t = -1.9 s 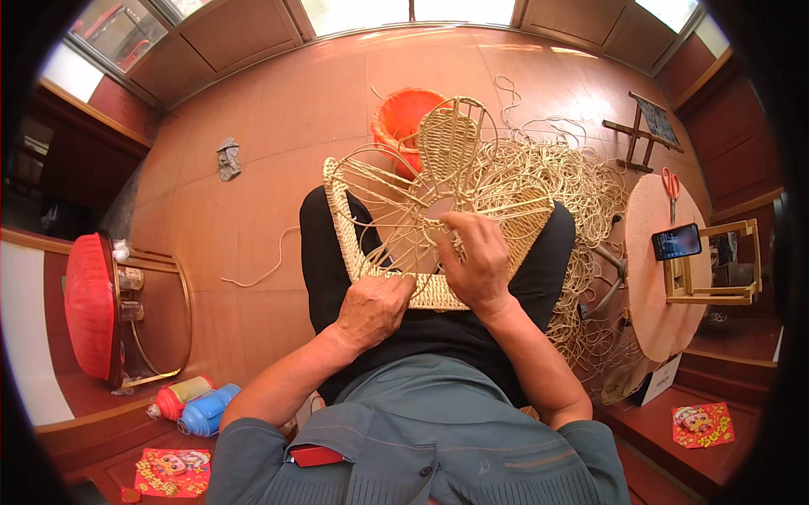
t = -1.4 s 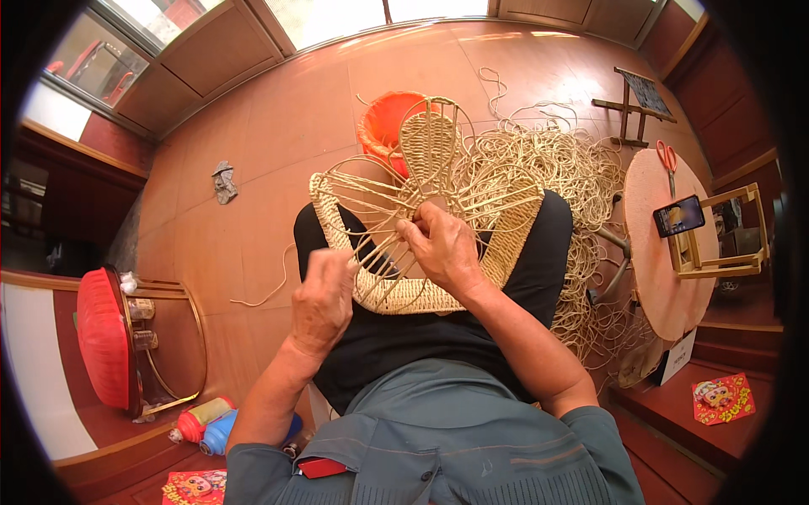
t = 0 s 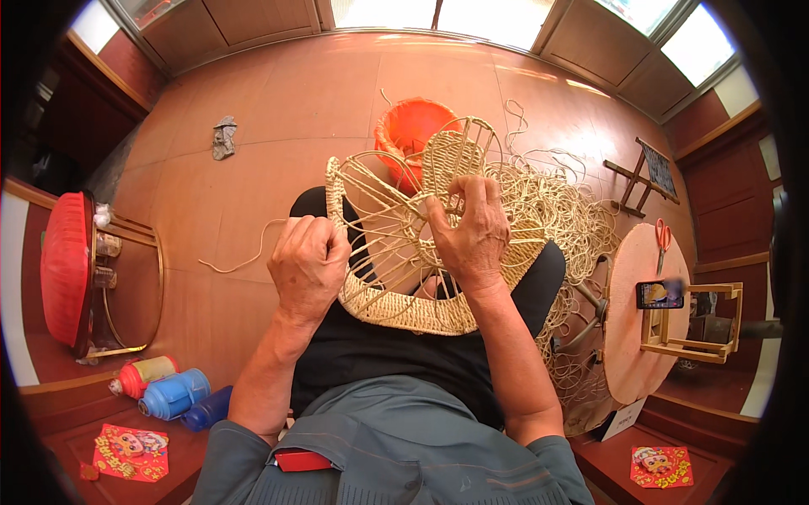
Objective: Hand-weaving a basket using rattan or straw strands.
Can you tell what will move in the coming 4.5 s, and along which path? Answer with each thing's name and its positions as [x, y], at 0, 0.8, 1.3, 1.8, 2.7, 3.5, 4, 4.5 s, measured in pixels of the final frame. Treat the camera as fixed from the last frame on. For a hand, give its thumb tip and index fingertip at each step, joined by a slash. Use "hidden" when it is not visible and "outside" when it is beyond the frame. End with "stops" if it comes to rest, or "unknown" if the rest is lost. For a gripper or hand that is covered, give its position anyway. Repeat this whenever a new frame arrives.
long straw weaving strand: [373, 229] [313, 224] [372, 196] [363, 205] [359, 201] [310, 211] [295, 225] [307, 215]
left hand: [335, 230]/[324, 247] [266, 256]/[257, 260] [350, 200]/[340, 193] [326, 217]/[297, 235] [318, 217]/[315, 195] [274, 227]/[269, 203] [248, 243]/[249, 237] [283, 254]/[274, 217]
right hand: [438, 199]/[455, 194] [423, 187]/[450, 184] [427, 183]/[453, 184] [427, 186]/[453, 183] stops

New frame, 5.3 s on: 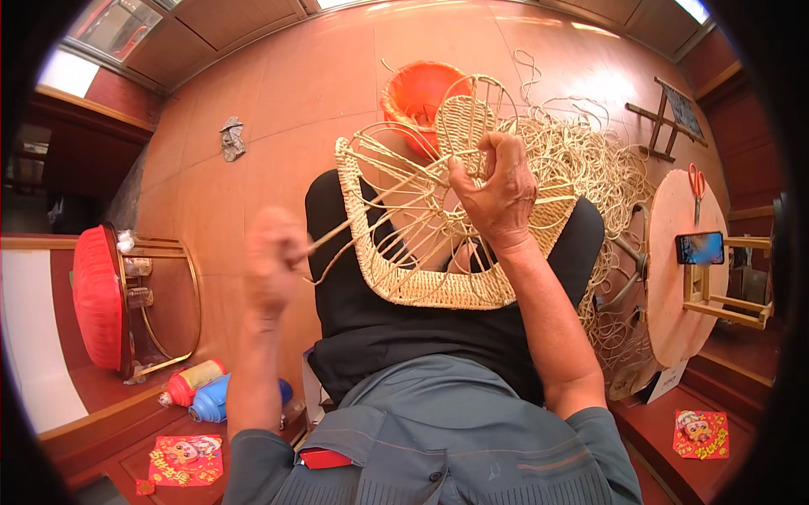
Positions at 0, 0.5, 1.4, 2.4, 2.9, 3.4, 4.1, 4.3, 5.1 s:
long straw weaving strand: [339, 230] [291, 237] [270, 233] [284, 260] [328, 307] [331, 309] [312, 299] stops
left hand: [276, 222]/[282, 240] [203, 250]/[202, 246] [194, 280]/[202, 280] [355, 253]/[350, 246] [440, 300]/[440, 296] [449, 297]/[446, 296] [387, 270]/[394, 259] [390, 271]/[398, 261] [396, 269]/[396, 268]
right hand: [457, 160]/[483, 144] [455, 161]/[476, 146] [448, 164]/[469, 143] [470, 180]/[465, 157] [460, 191]/[457, 166] [442, 216]/[444, 154] [434, 213]/[439, 139] [448, 194]/[444, 138] [459, 179]/[445, 146]

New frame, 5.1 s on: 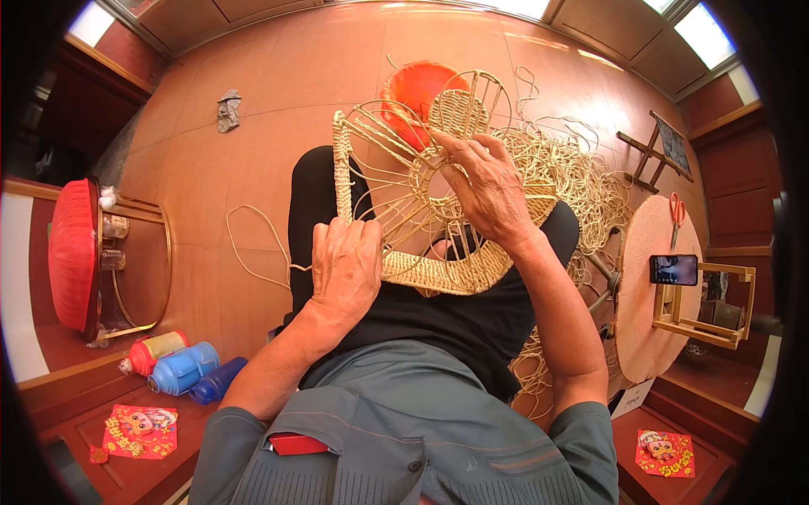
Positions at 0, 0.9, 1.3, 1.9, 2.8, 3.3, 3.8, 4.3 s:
partly woven wire-frame basket: [437, 189] [439, 183] [420, 184] [452, 124] [432, 178] [430, 194] [453, 176] [448, 168]
long straw weaving strand: [291, 266] [306, 256] [319, 252] [325, 170] [341, 159] [367, 125] [370, 172] [358, 157]
left hand: [375, 247]/[374, 245] [472, 257]/[473, 259] [456, 254]/[449, 259] [368, 196]/[379, 179] [309, 176]/[308, 178] [348, 151]/[349, 128] [338, 170]/[346, 142] [317, 150]/[323, 128]
right hand: [448, 166]/[439, 133] [458, 167]/[438, 134] [419, 170]/[389, 142] [461, 88]/[458, 83] [447, 167]/[463, 164] [443, 192]/[450, 197] [476, 211]/[490, 195] [459, 180]/[455, 147]

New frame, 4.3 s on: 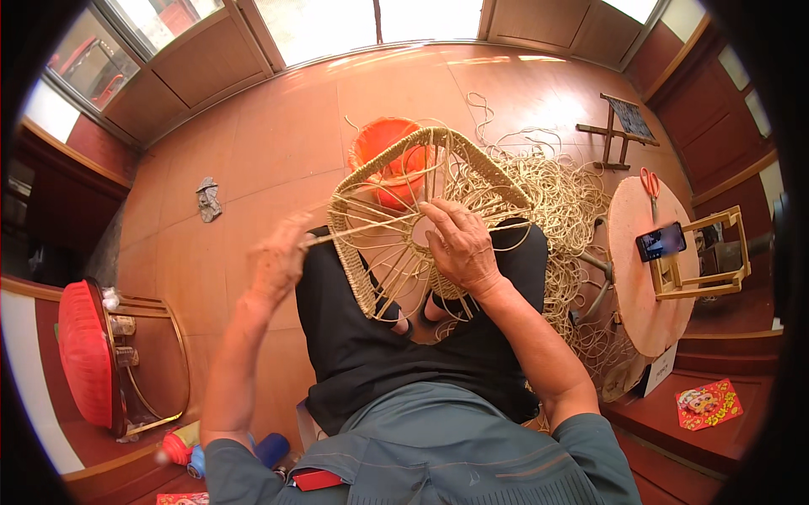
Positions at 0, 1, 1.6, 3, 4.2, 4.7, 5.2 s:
long straw weaving strand: [341, 234] [367, 200] [349, 134] [313, 116] [329, 149] [318, 173] [351, 260]
left hand: [303, 235]/[303, 213] [398, 215]/[398, 211] [409, 161]/[397, 161] [315, 197]/[315, 190] [354, 213]/[364, 205] [365, 221]/[371, 210] [386, 295]/[390, 286]
right hand: [438, 233]/[427, 204] [441, 240]/[429, 198] [438, 239]/[424, 199] [407, 211]/[422, 205] [409, 214]/[423, 203] [409, 213]/[423, 201] [406, 235]/[420, 206]

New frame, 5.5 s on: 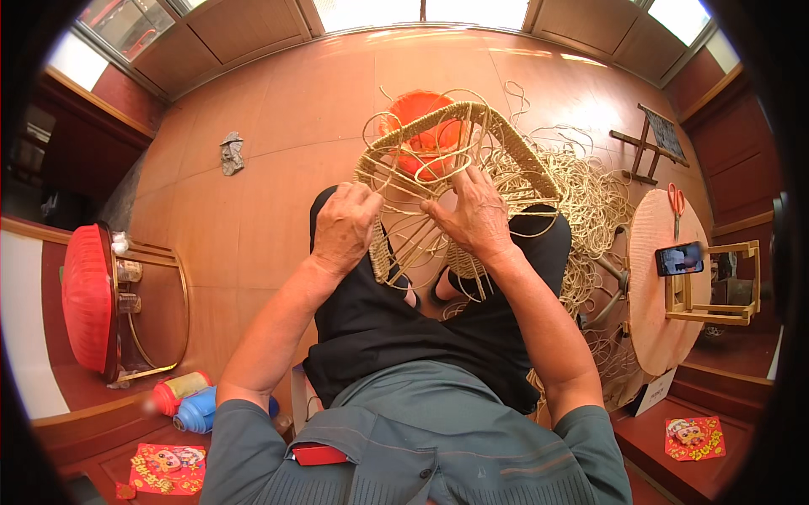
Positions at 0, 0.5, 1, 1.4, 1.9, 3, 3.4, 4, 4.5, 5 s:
long straw weaving strand: [398, 177] [401, 177] [359, 286] [311, 273] [358, 279] [268, 257] [354, 202] [237, 266] [323, 283] [333, 300]
left hand: [375, 207]/[377, 201] [388, 219]/[387, 210] [381, 340]/[375, 333] [278, 321]/[279, 313] [365, 239]/[355, 228] [199, 316]/[194, 322] [350, 210]/[339, 209] [159, 350]/[159, 358] [262, 286]/[260, 281] [432, 271]/[431, 273]
right hand: [427, 204]/[449, 177] [430, 201]/[451, 178] [427, 213]/[454, 178] [418, 216]/[450, 156] [420, 214]/[458, 149] [414, 216]/[448, 152] [419, 214]/[452, 151] [419, 211]/[449, 151] [420, 213]/[445, 148] [433, 213]/[452, 158]

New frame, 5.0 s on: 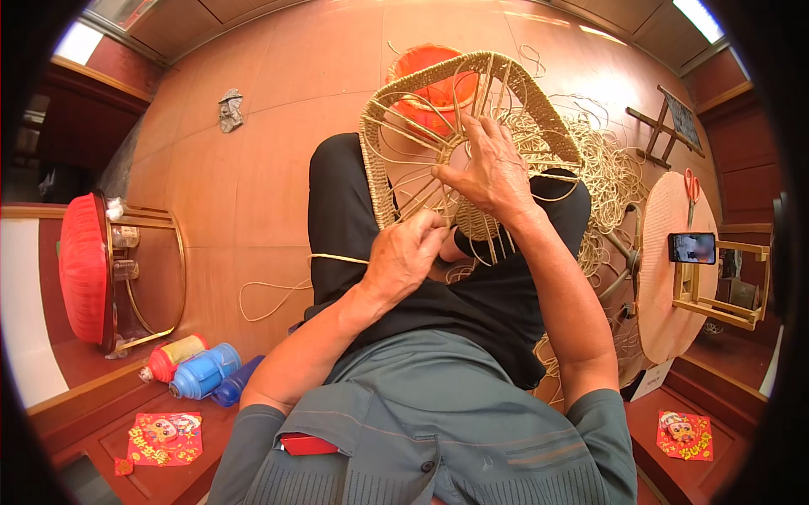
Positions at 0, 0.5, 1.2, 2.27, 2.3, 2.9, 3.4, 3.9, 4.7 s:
partly woven wire-frame basket: [460, 151] [460, 152] [461, 151] [440, 176] [441, 177] [443, 154] stops
long straw weaving strand: [331, 258] [316, 252] [320, 243] [283, 289] [283, 289] [381, 153] [352, 123] [331, 86] [327, 65]
left hand: [440, 229]/[438, 231] [399, 211]/[398, 210] [404, 225]/[400, 217] [385, 113]/[406, 95] [388, 117]/[407, 101] [375, 191]/[386, 181] [317, 125]/[317, 122] [320, 83]/[312, 72] [360, 103]/[343, 112]
right hand: [443, 167]/[465, 111] [448, 165]/[463, 121] [447, 164]/[463, 120] [449, 200]/[457, 189] [450, 200]/[459, 190] [466, 193]/[470, 156] [451, 148]/[424, 123] [445, 155]/[418, 130] [450, 156]/[424, 130]

